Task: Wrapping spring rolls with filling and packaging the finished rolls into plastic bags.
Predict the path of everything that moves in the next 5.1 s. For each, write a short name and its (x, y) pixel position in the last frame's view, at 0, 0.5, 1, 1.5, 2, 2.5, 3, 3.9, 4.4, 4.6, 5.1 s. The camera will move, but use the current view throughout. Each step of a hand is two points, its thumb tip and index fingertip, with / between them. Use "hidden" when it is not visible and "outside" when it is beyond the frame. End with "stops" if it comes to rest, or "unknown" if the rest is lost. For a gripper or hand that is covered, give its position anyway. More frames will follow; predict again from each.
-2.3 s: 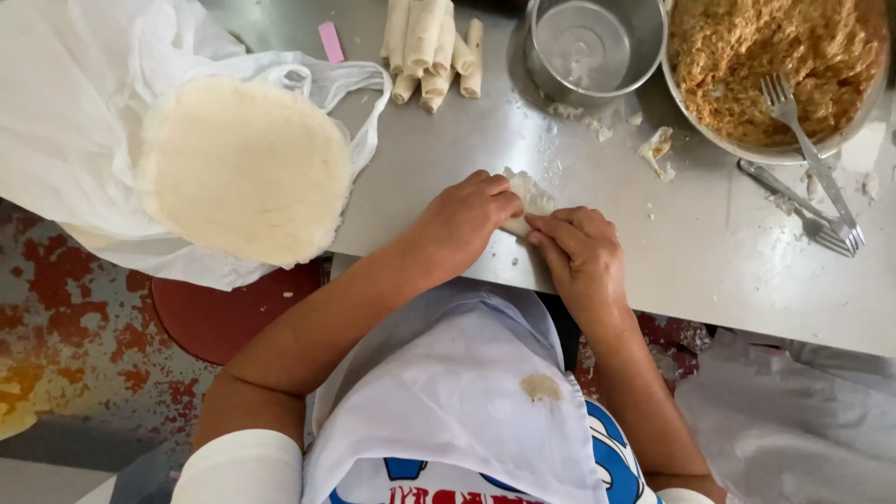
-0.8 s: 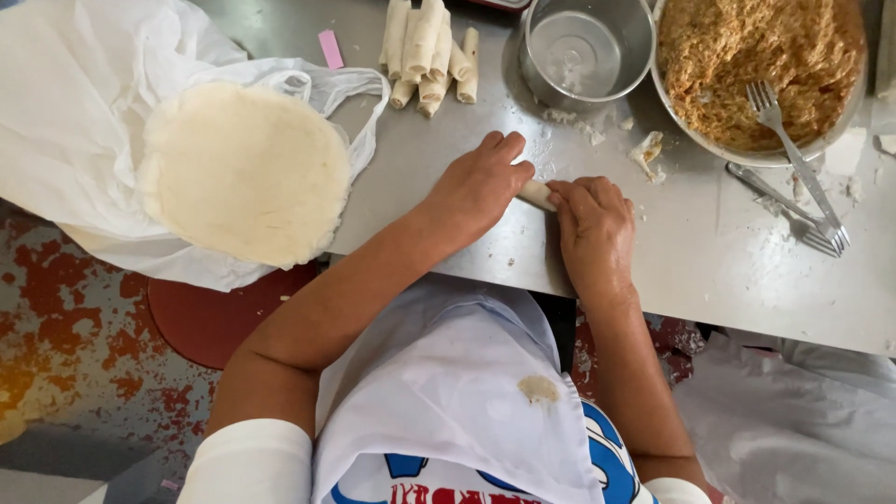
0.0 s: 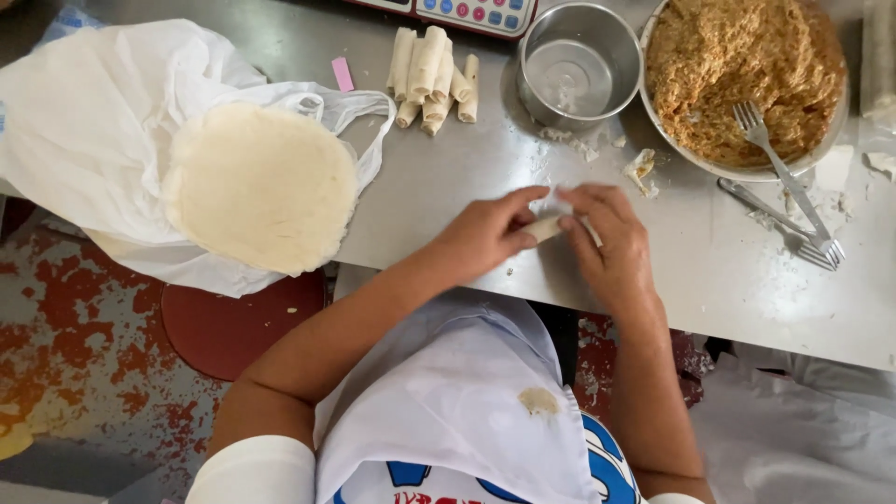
rolled spring roll: (543, 228) (513, 75) (498, 86) stops
stack of round wrappers: (260, 186) (260, 186) (260, 186) (260, 186) (260, 186) (260, 186) (260, 186) (271, 198) (357, 171) (403, 200) (488, 216)
left hand: (535, 246)/(548, 193) (511, 92)/(511, 55) (473, 68)/(475, 63) (466, 72)/(472, 71) (359, 192)/(350, 170) (190, 222)/(181, 215) (204, 234)/(193, 233) (207, 204)/(180, 200) (408, 221)/(405, 228) (454, 238)/(451, 237) (419, 216)/(416, 175)
right hand: (561, 218)/(558, 200) (482, 245)/(498, 198) (484, 246)/(500, 202) (483, 246)/(497, 205) (499, 224)/(500, 205) (503, 55)/(484, 78) (501, 72)/(518, 70) (587, 233)/(573, 228) (435, 278)/(423, 228) (468, 248)/(462, 229) (561, 220)/(547, 230)

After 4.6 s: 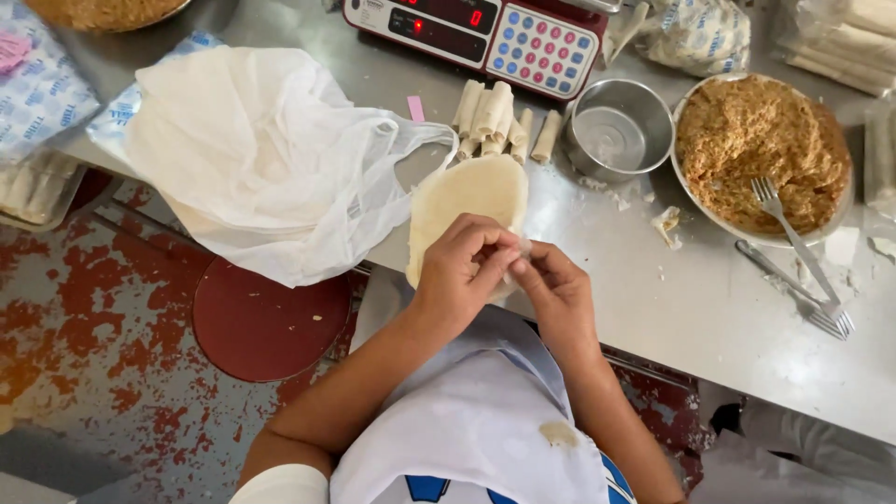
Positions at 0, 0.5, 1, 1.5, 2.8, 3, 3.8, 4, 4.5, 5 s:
stack of round wrappers: (466, 213) (534, 239) (454, 253) (359, 168) stops
thin spring roll wrapper: hidden hidden (561, 259) (760, 265) (532, 270) (538, 279) (554, 269) (572, 261) (592, 289) (570, 241)
round pale wrapper: hidden hidden hidden hidden hidden (486, 279) (439, 224) (357, 181) (350, 179) (350, 179)
left hand: (513, 245)/(512, 244) (478, 228)/(478, 195) (428, 204)/(427, 209) (321, 167)/(280, 136) (505, 238)/(508, 230) (491, 228)/(498, 223) (395, 184)/(396, 183) (300, 151)/(292, 140) (558, 277)/(573, 208) (503, 256)/(515, 242)
right hand: (515, 263)/(511, 247) (597, 251)/(584, 259) (629, 264)/(606, 264) (771, 289)/(770, 279) (535, 262)/(533, 253) (565, 261)/(557, 253) (616, 249)/(621, 255) (638, 255)/(641, 263) (633, 282)/(619, 273) (504, 289)/(532, 256)

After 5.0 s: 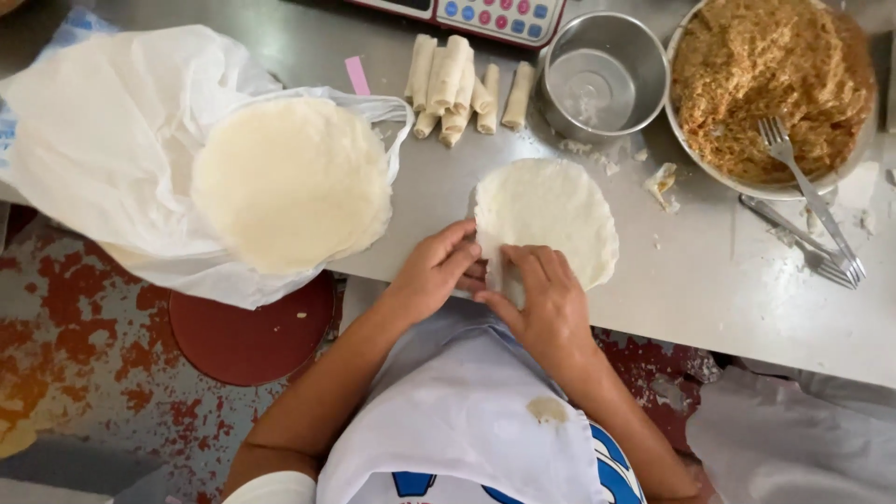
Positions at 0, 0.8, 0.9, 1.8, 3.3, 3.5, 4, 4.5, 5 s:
thin spring roll wrapper: (546, 224) (546, 226) (545, 228) (549, 222) (527, 262) (525, 261) (522, 271) (515, 277) (513, 279)
left hand: (475, 247)/(487, 226) (505, 269)/(498, 247) (506, 273)/(500, 242) (493, 233)/(491, 231) (476, 232)/(485, 223) (515, 242)/(519, 237) (493, 231)/(493, 221) (523, 253)/(509, 228) (514, 244)/(508, 223)
right hand: (478, 290)/(505, 250) (516, 271)/(509, 252) (512, 275)/(515, 251) (549, 255)/(540, 234) (559, 247)/(551, 234) (514, 262)/(532, 219) (552, 240)/(538, 231) (518, 234)/(528, 226) (522, 239)/(533, 237)

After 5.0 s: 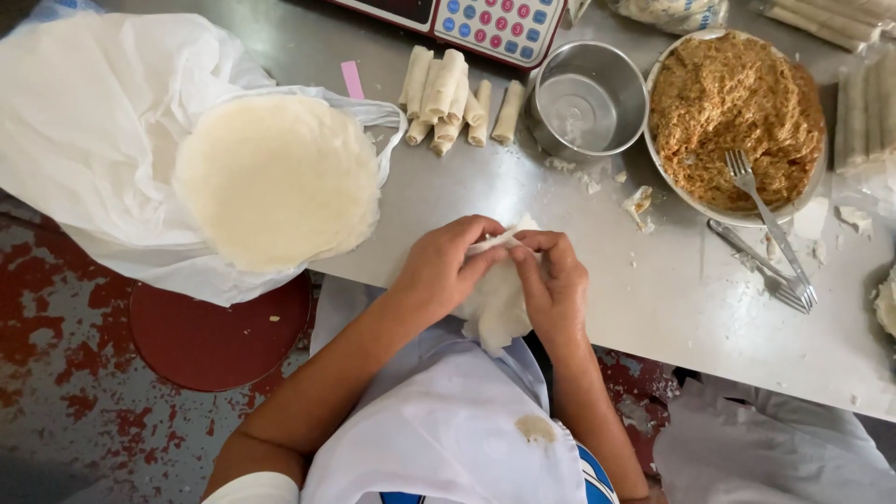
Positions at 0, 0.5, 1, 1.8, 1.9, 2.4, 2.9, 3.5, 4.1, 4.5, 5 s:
thin spring roll wrapper: (501, 287) (505, 288) (548, 252) (522, 243) (534, 236) (580, 241) (513, 250) (497, 246) (498, 244) (511, 250) (511, 250)
torn thin wrapper: hidden hidden (386, 203) (299, 198) (299, 180) (292, 189) stops
metal fork: (769, 220) (769, 220) (769, 220) (769, 220) (769, 220) (769, 220) (769, 220) (769, 220) (769, 220) (766, 204) (758, 171)
left hand: (504, 252)/(500, 232) (491, 236)/(498, 236) (314, 166)/(319, 165) (396, 235)/(398, 236) (324, 200)/(331, 202) (565, 182)/(569, 181) (488, 291)/(491, 287) (499, 306)/(507, 293) (500, 303)/(506, 294) (480, 304)/(508, 285) (480, 303)/(509, 285)
right hand: (512, 249)/(522, 248) (512, 239)/(521, 240) (603, 233)/(604, 246) (583, 227)/(592, 227) (592, 226)/(601, 227) (651, 216)/(655, 209) (585, 298)/(556, 285) (514, 242)/(534, 173) (502, 230)/(500, 186) (782, 220)/(780, 214) (762, 203)/(757, 177)

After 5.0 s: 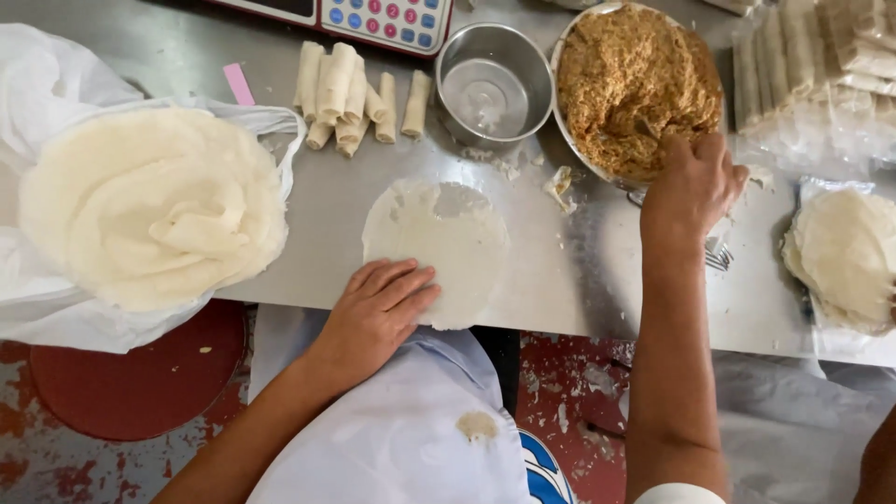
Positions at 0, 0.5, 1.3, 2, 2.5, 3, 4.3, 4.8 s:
thin spring roll wrapper: (435, 253) (435, 253) (438, 252) (453, 237) (437, 237) stops
metal fork: (664, 146) (650, 182) (482, 295) (651, 170) stops
left hand: (411, 314)/(435, 292) (422, 317)/(418, 263) (431, 331)/(424, 247) (435, 235)/(436, 226) (393, 262)/(401, 242) (441, 270)/(440, 265) (438, 274)/(435, 260) (437, 281)/(437, 254)
right hand: (672, 175)/(664, 150) (672, 201)/(664, 187) (517, 302)/(488, 292) (449, 280)/(459, 252) (466, 274)/(470, 276) (479, 273)/(486, 266) (439, 243)/(422, 196) (445, 210)/(435, 171)

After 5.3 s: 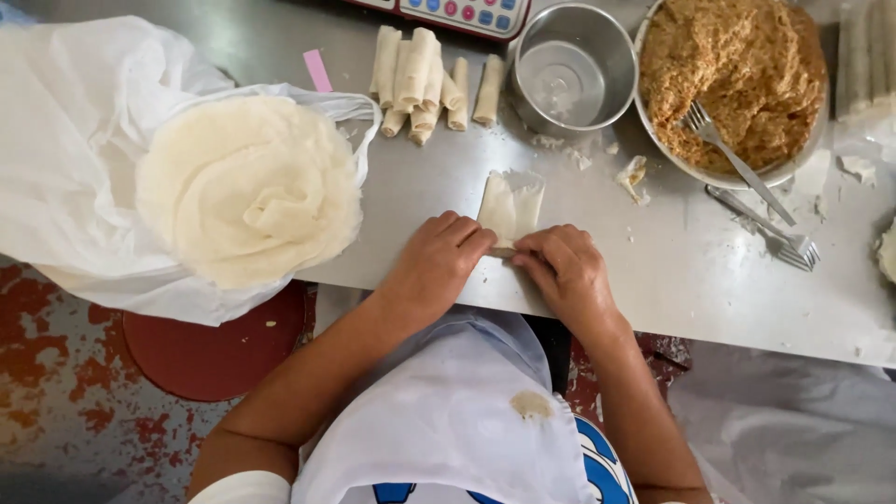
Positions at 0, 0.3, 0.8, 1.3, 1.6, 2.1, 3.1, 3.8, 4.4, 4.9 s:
thin spring roll wrapper: (510, 214) (512, 212) (514, 206) (519, 202) (521, 193) (532, 183) (490, 166) (486, 97) stops
torn thin wrapper: (269, 204) (269, 204) (269, 204) (269, 204) (269, 204) (269, 204) (269, 204) (272, 199) (500, 229) (564, 199)
left hand: (487, 245)/(487, 245) (496, 241)/(498, 241) (493, 217)/(499, 220) (487, 208)/(502, 203) (489, 179)/(496, 185) (510, 177)/(518, 174) (486, 172)/(484, 143) (217, 198)/(206, 206) (461, 236)/(454, 205) (582, 271)/(554, 211)
right hand: (509, 255)/(518, 248) (521, 235)/(524, 231) (523, 222)/(528, 218) (525, 216)/(533, 202) (535, 188)/(538, 182) (539, 187)/(540, 179) (485, 195)/(502, 143) (461, 189)/(463, 140) (541, 196)/(553, 179) (595, 193)/(608, 176)

